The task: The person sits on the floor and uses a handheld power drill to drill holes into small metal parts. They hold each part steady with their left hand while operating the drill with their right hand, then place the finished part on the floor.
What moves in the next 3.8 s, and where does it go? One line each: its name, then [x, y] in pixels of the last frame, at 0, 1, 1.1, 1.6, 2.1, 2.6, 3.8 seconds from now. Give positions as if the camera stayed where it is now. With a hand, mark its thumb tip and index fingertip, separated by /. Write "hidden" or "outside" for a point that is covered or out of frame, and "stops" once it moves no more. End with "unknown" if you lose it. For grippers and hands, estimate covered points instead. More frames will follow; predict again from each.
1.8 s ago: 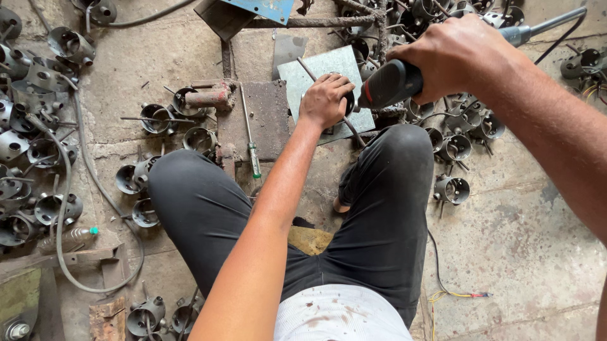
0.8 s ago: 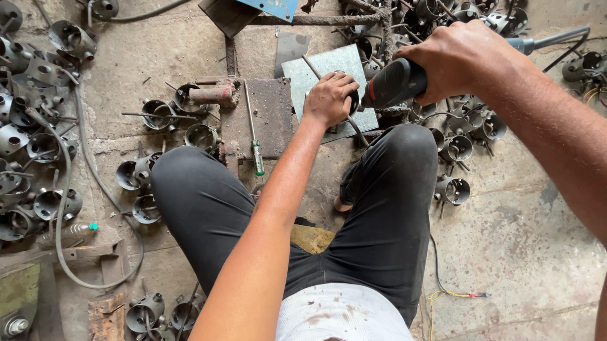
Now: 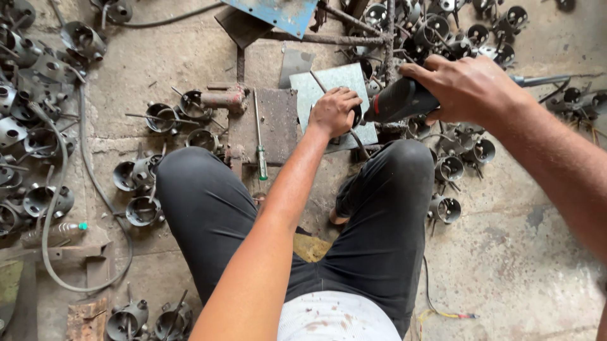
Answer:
gray power drill with red switch: [410, 98] [403, 99] [404, 98] [403, 101] [405, 100] [407, 103] [432, 210]
left hand: [349, 111]/[359, 102] [351, 112]/[361, 101] [352, 111]/[362, 101] [350, 111]/[361, 101] [349, 113]/[361, 102] [348, 116]/[358, 102] [331, 90]/[335, 88]
right hand: [433, 124]/[405, 66] [418, 119]/[417, 87] [417, 118]/[420, 87] [418, 122]/[426, 92] [421, 123]/[424, 90] [421, 128]/[426, 94] [416, 237]/[458, 220]

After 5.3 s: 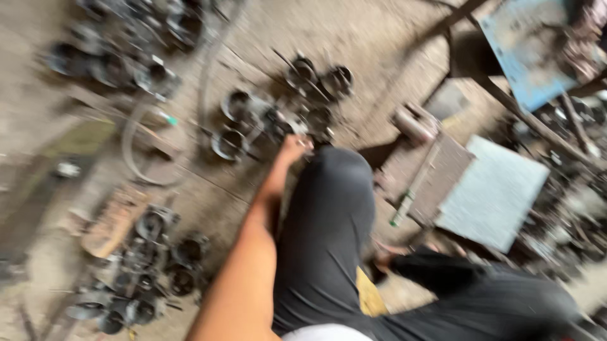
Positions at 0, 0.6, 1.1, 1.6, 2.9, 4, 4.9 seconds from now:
gray power drill with red switch: hidden outside outside outside outside [553, 317] [596, 293]
perforated metal cylinder with rods: [300, 135] [297, 97] [495, 167] [453, 202] [479, 212] [480, 214] [484, 221]
left hand: [311, 142]/[304, 133] [287, 100]/[280, 83] [497, 124]/[491, 106] [468, 158]/[462, 168] [469, 239]/[504, 206] stops

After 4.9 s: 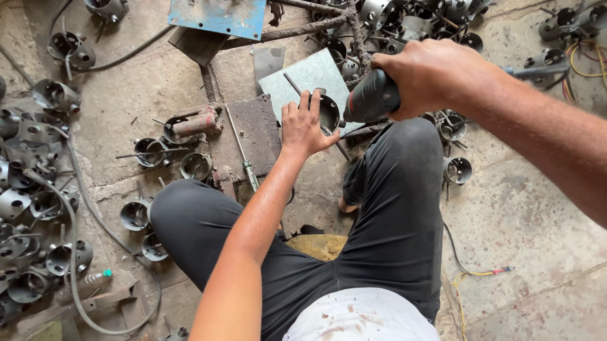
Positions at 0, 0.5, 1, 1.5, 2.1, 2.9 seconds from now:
right hand: [401, 114]/[385, 73] [402, 108]/[383, 69] [403, 111]/[379, 70] [402, 104]/[369, 70] stops

